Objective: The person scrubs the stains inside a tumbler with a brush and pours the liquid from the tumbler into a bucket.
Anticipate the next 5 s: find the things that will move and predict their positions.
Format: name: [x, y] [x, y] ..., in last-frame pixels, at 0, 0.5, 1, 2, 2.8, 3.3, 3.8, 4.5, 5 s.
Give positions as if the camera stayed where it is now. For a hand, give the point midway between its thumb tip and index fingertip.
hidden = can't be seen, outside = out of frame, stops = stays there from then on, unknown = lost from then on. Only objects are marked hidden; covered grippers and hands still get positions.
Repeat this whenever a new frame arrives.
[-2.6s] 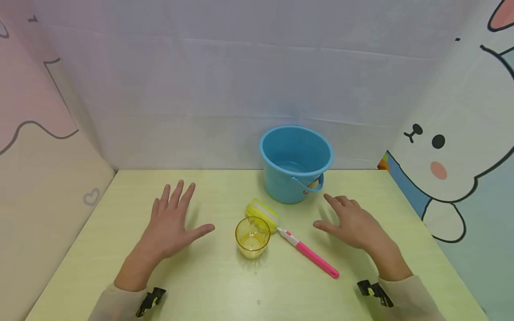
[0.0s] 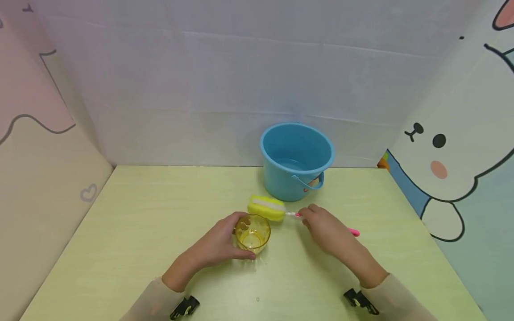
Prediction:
yellow sponge brush with pink handle: [299, 216] [307, 207] [312, 203] [285, 205] [273, 205] [267, 203] stops
right hand: [300, 221] [311, 214] [316, 206] [293, 207] [275, 210] [270, 208] stops

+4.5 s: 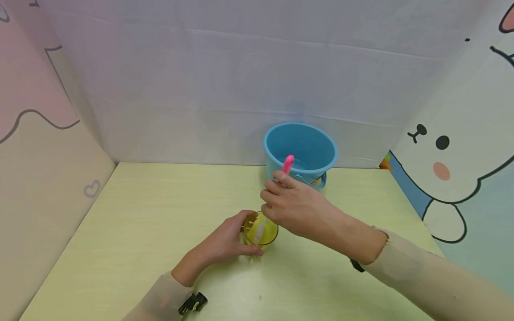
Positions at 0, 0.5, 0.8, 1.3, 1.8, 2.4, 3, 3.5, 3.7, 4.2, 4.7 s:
yellow sponge brush with pink handle: [272, 202] [270, 201] [271, 199] [274, 198] [280, 199] [281, 200] [277, 199] [278, 195] [279, 195] [284, 195] [285, 196]
right hand: [276, 211] [275, 209] [276, 206] [280, 204] [286, 206] [287, 210] [282, 207] [283, 202] [283, 201] [288, 201] [289, 203]

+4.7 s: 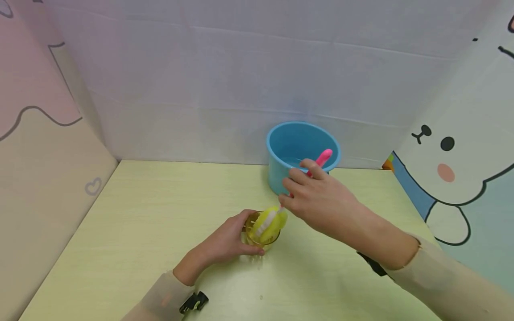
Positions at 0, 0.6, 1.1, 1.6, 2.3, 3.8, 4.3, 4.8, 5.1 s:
yellow sponge brush with pink handle: [288, 196] [289, 201] [287, 199] [288, 196] [295, 196] [289, 199] [289, 193] [295, 191] [300, 191]
right hand: [292, 203] [291, 207] [289, 205] [292, 202] [299, 203] [293, 204] [292, 199] [298, 199] [304, 198]

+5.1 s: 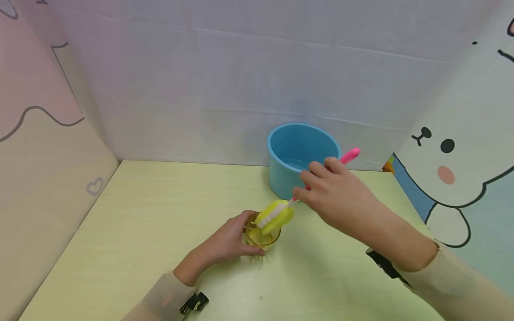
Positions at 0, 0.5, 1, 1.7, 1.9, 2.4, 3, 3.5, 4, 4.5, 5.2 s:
yellow sponge brush with pink handle: [301, 192] [306, 195] [302, 198] [291, 199] [290, 197] [296, 193] [311, 195] [321, 199] [328, 205] [334, 210] [339, 213]
right hand: [304, 199] [310, 203] [306, 208] [295, 204] [294, 201] [300, 197] [317, 198] [325, 203] [332, 209] [337, 214] [343, 216]

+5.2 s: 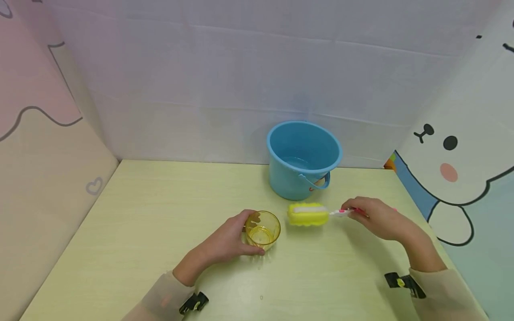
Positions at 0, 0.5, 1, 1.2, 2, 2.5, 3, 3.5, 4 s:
yellow sponge brush with pink handle: [339, 212] [339, 218] [336, 221] stops
right hand: [343, 215] [343, 220] [341, 223] [340, 224] [341, 221] [344, 197] [347, 163] [345, 142] [340, 138]

